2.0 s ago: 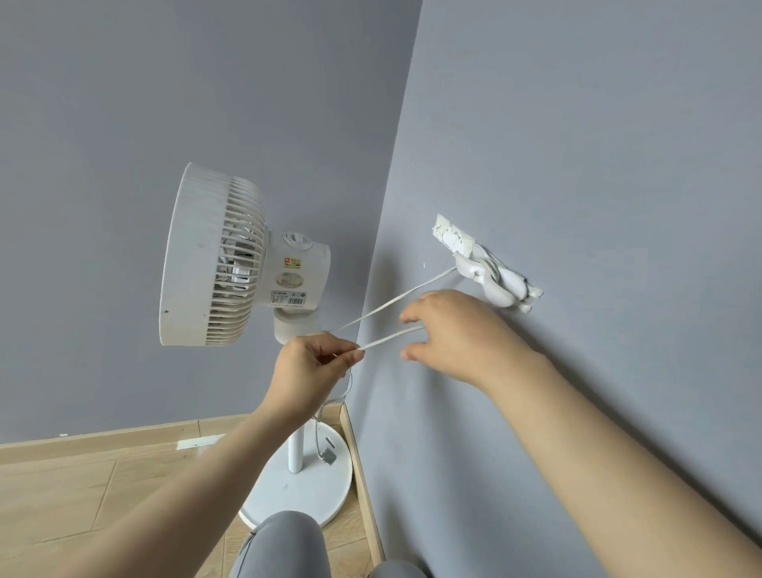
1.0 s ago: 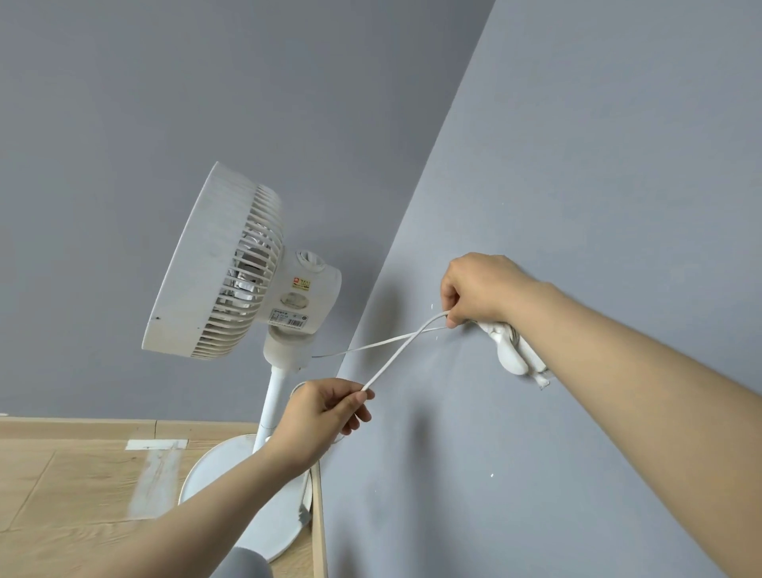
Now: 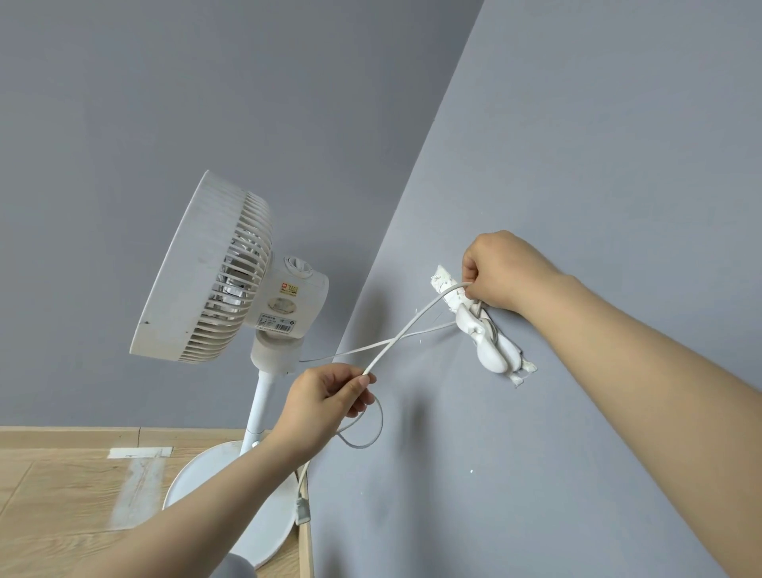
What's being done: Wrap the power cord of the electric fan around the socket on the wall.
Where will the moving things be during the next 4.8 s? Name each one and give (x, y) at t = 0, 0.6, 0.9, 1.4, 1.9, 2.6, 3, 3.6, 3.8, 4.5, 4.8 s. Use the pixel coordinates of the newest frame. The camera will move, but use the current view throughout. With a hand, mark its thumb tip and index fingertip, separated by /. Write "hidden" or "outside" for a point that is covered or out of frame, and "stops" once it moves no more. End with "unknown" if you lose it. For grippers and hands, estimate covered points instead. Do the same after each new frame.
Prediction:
white power cord with plug: (395, 340) (413, 357) (420, 389) (432, 412) (446, 432) (436, 433) (431, 419) (422, 408) (417, 408) (382, 393) (372, 376)
left hand: (361, 378)/(374, 384) (370, 382)/(380, 390) (390, 404)/(399, 406) (408, 426)/(411, 423) (426, 445)/(428, 444) (410, 450)/(409, 447) (390, 437)/(401, 447) (391, 438)/(387, 438) (388, 430)/(381, 434) (354, 423)/(362, 438) (341, 423)/(342, 436)
right hand: (480, 284)/(469, 288) (519, 319)/(494, 327) (510, 346)/(507, 351) (487, 363)/(498, 366) (524, 380)/(497, 343) (510, 397)/(504, 338) (482, 390)/(489, 342) (477, 399)/(493, 339) (478, 398)/(484, 360) (417, 371)/(406, 375) (423, 332)/(409, 336)

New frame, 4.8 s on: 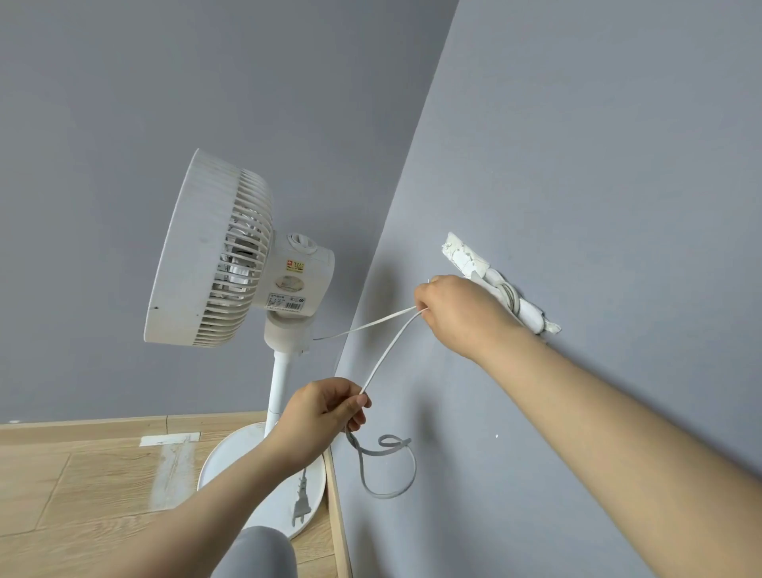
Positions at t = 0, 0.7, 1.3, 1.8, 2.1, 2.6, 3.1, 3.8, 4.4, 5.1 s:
white power cord with plug: (388, 349) (406, 310) (419, 304) (435, 327) (440, 345) (450, 377) (462, 392) (443, 360) (420, 354) (396, 315)
left hand: (361, 397)/(363, 410) (376, 368)/(376, 372) (385, 345)/(396, 350) (385, 355)/(395, 361) (390, 368)/(404, 373) (409, 397)/(419, 403) (420, 409)/(427, 415) (389, 400)/(400, 397) (377, 378)/(380, 382) (324, 360)/(336, 352)
right hand: (438, 301)/(423, 307) (465, 254)/(448, 263) (502, 239)/(490, 248) (537, 289)/(512, 295) (527, 315)/(519, 312) (526, 335)/(526, 327) (513, 351)/(522, 324) (475, 352)/(483, 340) (453, 324)/(428, 303) (446, 284)/(437, 291)

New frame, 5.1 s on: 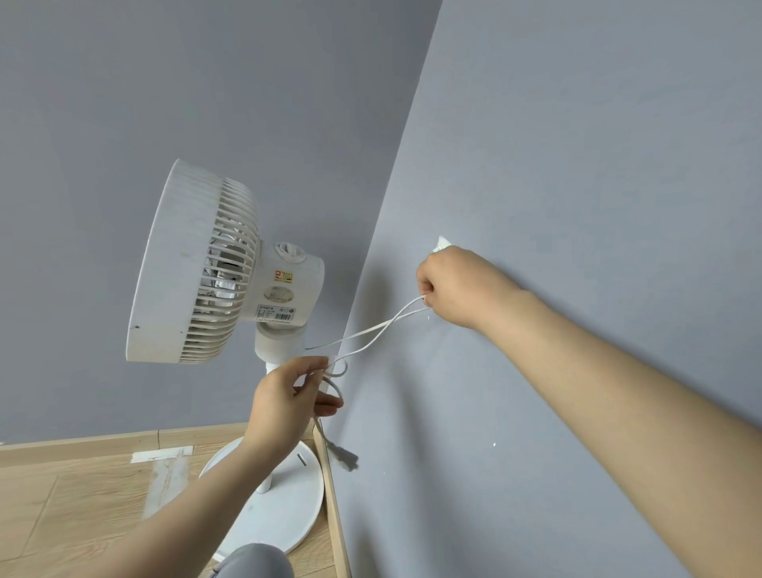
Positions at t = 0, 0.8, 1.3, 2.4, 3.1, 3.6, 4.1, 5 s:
white power cord with plug: (388, 324) (399, 316) (411, 293) (416, 281) (443, 302) (455, 356) (464, 380) (446, 356)
left hand: (316, 372)/(328, 363) (354, 365)/(355, 355) (392, 341)/(378, 315) (360, 333)/(368, 305) (383, 332)/(390, 313) (409, 361)/(417, 352) (414, 389)/(421, 389) (398, 399)/(402, 405)
right hand: (438, 290)/(429, 298) (444, 283)/(448, 276) (462, 261)/(460, 266) (479, 241)/(455, 244) (510, 299)/(513, 299) (518, 352)/(516, 336) (497, 393)/(503, 343) (450, 373)/(455, 329)

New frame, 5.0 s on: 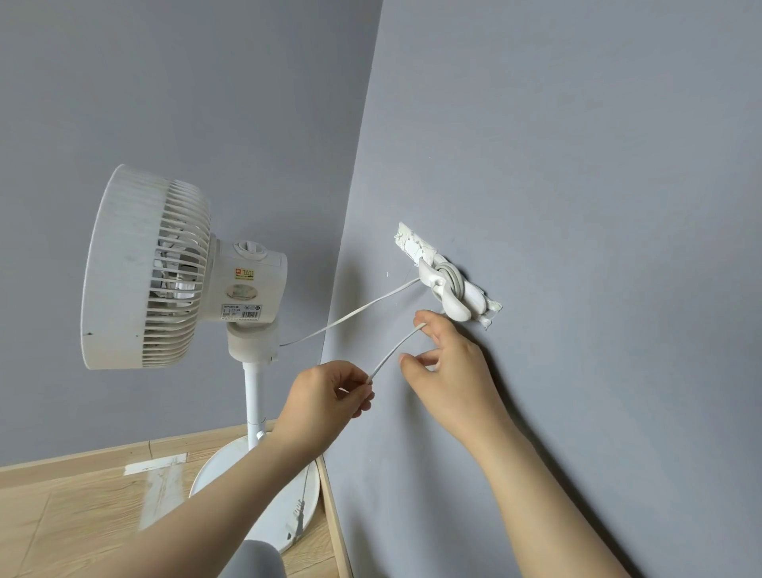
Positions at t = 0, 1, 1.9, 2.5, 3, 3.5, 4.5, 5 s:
white power cord with plug: (405, 338) (364, 352) (350, 299) (364, 272) (372, 267) (392, 301) (417, 359) (416, 372)
left hand: (363, 385)/(367, 390) (334, 366)/(337, 381) (316, 340)/(306, 370) (307, 334)/(326, 331) (315, 332)/(334, 325) (336, 347)/(355, 345) (371, 376)/(371, 388) (363, 393)/(372, 406)
right hand: (406, 354)/(411, 311) (384, 338)/(364, 341) (385, 273)/(384, 275) (417, 234)/(405, 241) (436, 233)/(426, 245) (459, 288)/(452, 290) (439, 402)/(446, 339) (410, 397)/(416, 357)

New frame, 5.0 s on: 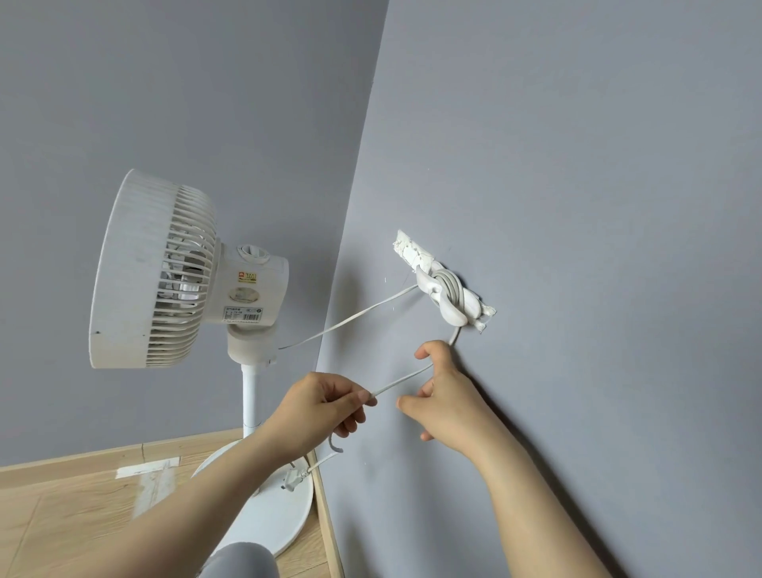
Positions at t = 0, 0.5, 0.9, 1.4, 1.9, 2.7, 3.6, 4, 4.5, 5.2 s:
white power cord with plug: (414, 373) (393, 363) (369, 363) (349, 317) (358, 299) (373, 278) (402, 340) (409, 360) (416, 374) (398, 344)
left hand: (363, 393)/(371, 406) (342, 393)/(345, 399) (338, 383)/(342, 392) (302, 371)/(315, 392) (311, 373)/(315, 392) (332, 349)/(336, 370) (344, 363)/(340, 387) (365, 378)/(356, 395) (370, 394)/(371, 408) (338, 393)/(341, 403)
right hand: (408, 396)/(414, 359) (398, 363)/(390, 348) (391, 347)/(375, 351) (384, 299)/(375, 307) (399, 265)/(392, 268) (424, 237)/(416, 238) (454, 310)/(449, 309) (465, 335)/(458, 326) (452, 358)/(453, 340) (414, 354)/(414, 327)

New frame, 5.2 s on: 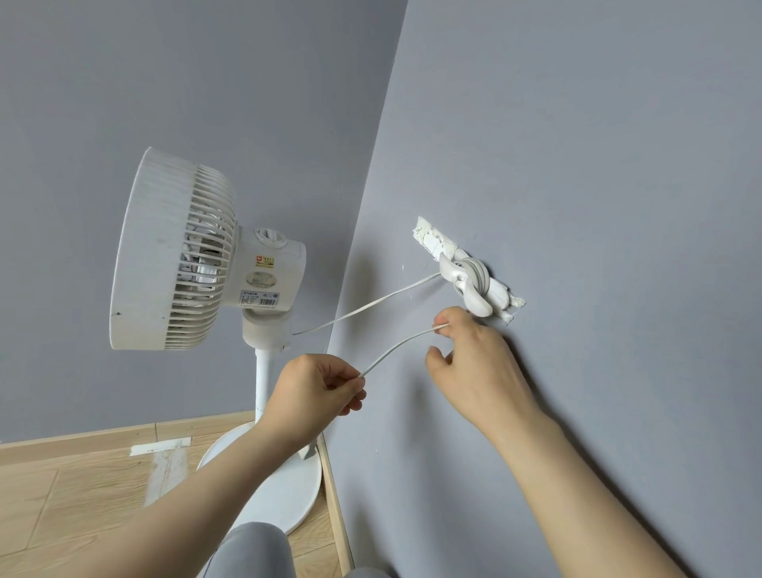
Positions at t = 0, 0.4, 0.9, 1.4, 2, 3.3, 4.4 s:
white power cord with plug: (419, 334) (402, 331) (386, 323) (385, 291) (398, 267) (442, 285) (474, 293)
left hand: (356, 381)/(359, 391) (346, 361)/(351, 371) (349, 362)/(352, 374) (351, 363)/(349, 378) (346, 331)/(351, 327) (394, 317)/(401, 317) (418, 380)/(414, 359)
right hand: (435, 344)/(435, 317) (408, 328)/(393, 312) (411, 309)/(390, 314) (413, 269)/(400, 283) (436, 241)/(424, 253) (482, 266)/(468, 270) (493, 341)/(486, 321)

